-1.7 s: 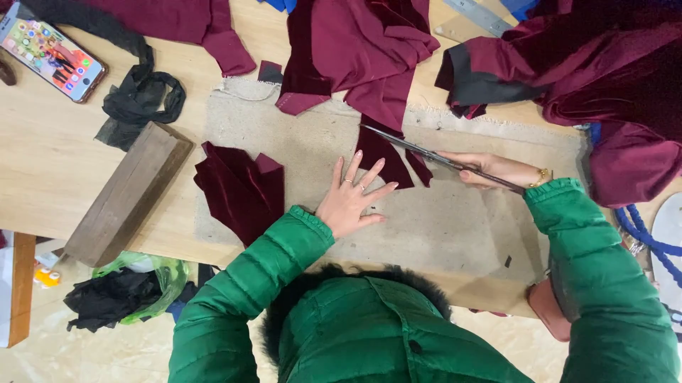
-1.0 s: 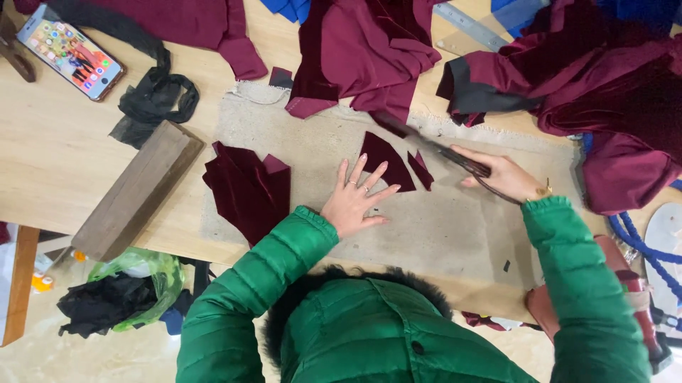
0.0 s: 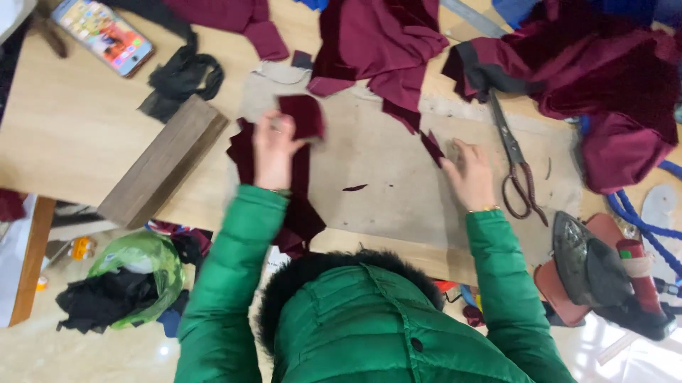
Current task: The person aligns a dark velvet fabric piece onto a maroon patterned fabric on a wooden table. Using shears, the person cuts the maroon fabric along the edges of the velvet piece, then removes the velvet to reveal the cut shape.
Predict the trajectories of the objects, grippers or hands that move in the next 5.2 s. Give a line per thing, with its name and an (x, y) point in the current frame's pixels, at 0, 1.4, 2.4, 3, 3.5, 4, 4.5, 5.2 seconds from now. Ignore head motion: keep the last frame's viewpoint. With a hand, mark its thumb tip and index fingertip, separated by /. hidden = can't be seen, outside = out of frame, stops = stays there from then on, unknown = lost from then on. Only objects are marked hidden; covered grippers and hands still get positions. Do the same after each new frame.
small curved dark velvet piece: (300, 115) (130, 125) stops
maroon fabric panel with two black curved strips: (290, 191) (410, 131) (397, 162) (385, 171) (391, 169) (393, 167) (396, 139) (390, 142)
large crumpled maroon fabric: (378, 48) (378, 48) (378, 48) (385, 34) (378, 16) stops
left hand: (290, 121)/(280, 113) (364, 118)/(364, 92) (321, 218)/(318, 210) (333, 85)/(332, 73) (349, 117)/(344, 92) (343, 101)/(336, 94) (340, 70)/(337, 61) (372, 204)/(366, 165)
right hand: (441, 160)/(454, 141) (492, 122)/(509, 119) (449, 241)/(448, 227) (400, 87)/(411, 82) (435, 121)/(439, 101) (452, 122)/(456, 114) (465, 90)/(465, 79) (437, 193)/(463, 168)

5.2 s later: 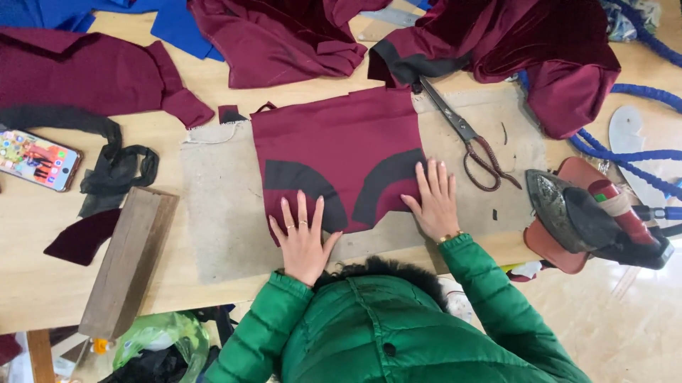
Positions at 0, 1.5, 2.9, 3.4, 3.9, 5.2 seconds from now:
dark velvet bodice piece: (421, 51) (421, 51) (421, 51) (421, 51) (421, 51) (417, 138)
left hand: (341, 232)/(322, 198) (315, 184)/(314, 178) (348, 211)/(344, 184) (365, 259)/(359, 218) (386, 226)/(385, 192) (374, 183)/(417, 189)
right hand: (402, 197)/(418, 165) (333, 214)/(329, 214) (379, 206)/(385, 175) (413, 206)/(423, 176) (403, 152)/(413, 120) (484, 133)/(470, 119)

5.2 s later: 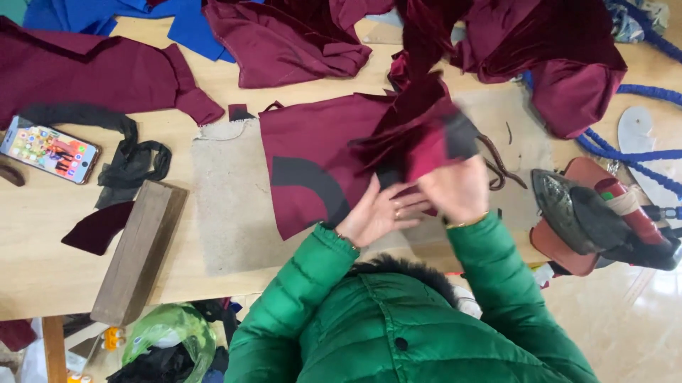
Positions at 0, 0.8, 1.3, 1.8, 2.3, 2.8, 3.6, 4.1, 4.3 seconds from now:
large metal shears: (492, 162) (492, 162) (492, 162) (492, 162) (492, 162) (492, 162) (594, 99) (585, 149) (586, 144)
dark velvet bodice piece: (418, 133) (375, 143) (376, 140) (406, 154) (386, 112) (376, 144) (368, 147) stops
left hand: (374, 176)/(417, 183) (322, 177)/(314, 176) (363, 175)/(365, 159) (383, 178)/(380, 172) (384, 78)/(379, 78) (396, 204)/(395, 205) (447, 195)/(450, 158) (448, 189)/(445, 151) (446, 190)/(444, 150)
right hand: (482, 125)/(467, 111) (453, 185)/(459, 174) (399, 175)/(401, 168) (467, 155)/(467, 148) (464, 68)/(462, 67) (449, 163)/(445, 158) (493, 171)/(501, 148) (558, 214)/(523, 233) (555, 207)/(532, 228)

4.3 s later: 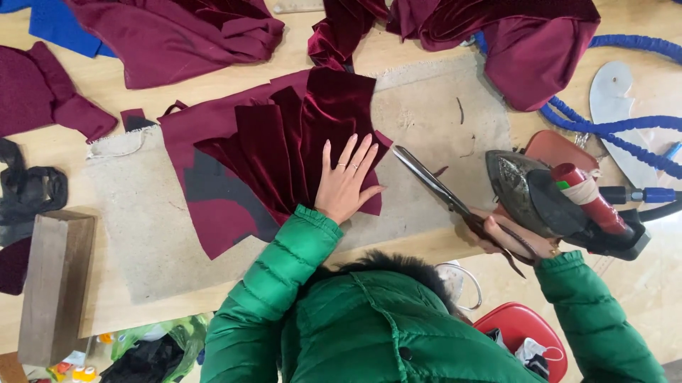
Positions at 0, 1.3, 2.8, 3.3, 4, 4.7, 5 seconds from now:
large metal shears: (456, 205) (446, 198) (429, 203) (423, 206) (440, 118) (429, 86) (429, 86)
right hand: (484, 221)/(465, 238) (458, 208)/(438, 204) (438, 212)/(421, 202) (430, 211)/(410, 204) (422, 144)/(448, 119) (410, 129)/(405, 117) (369, 164)/(382, 146)

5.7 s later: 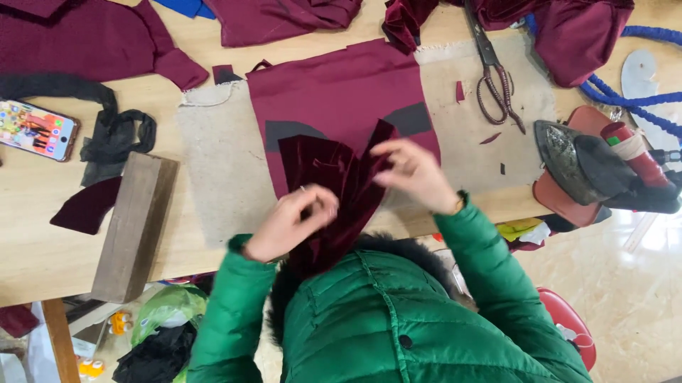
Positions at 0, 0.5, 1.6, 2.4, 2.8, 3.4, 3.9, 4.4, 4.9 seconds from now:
dark velvet bodice piece: (332, 191) (331, 172) (387, 29) (321, 78) (316, 72) (310, 78) stops
left hand: (332, 214)/(337, 208) (350, 211)/(340, 197) outside (266, 65)/(262, 59) (260, 45)/(254, 31) (280, 142)/(265, 144) (281, 148)/(277, 133) (276, 146)/(279, 142) (277, 146)/(280, 142)
right hand: (372, 180)/(374, 143) (391, 177)/(392, 132) (455, 95)/(456, 93) (358, 121)/(371, 102) (348, 129)/(362, 108) (363, 146)/(371, 124) (366, 146)/(368, 130) (335, 168)/(335, 165) (332, 173)/(333, 165)

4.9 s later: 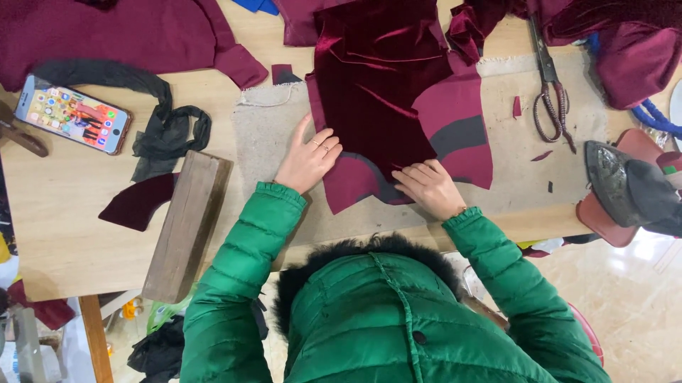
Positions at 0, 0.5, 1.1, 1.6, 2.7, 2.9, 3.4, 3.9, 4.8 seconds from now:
left hand: (337, 150)/(340, 146) (336, 152)/(338, 149) (340, 154)/(339, 150) (388, 198)/(392, 153) (346, 186)/(322, 147) (334, 177)/(313, 147) (329, 158)/(323, 149) (347, 174)/(346, 145) (323, 140)/(315, 138)
right hand: (393, 182)/(396, 174) (387, 183)/(397, 188) (379, 191)/(383, 189) (423, 77)/(436, 62) (398, 165)/(392, 146) (402, 176)/(399, 158) (400, 179)/(398, 162) (399, 182)/(390, 165) (433, 156)/(438, 143)

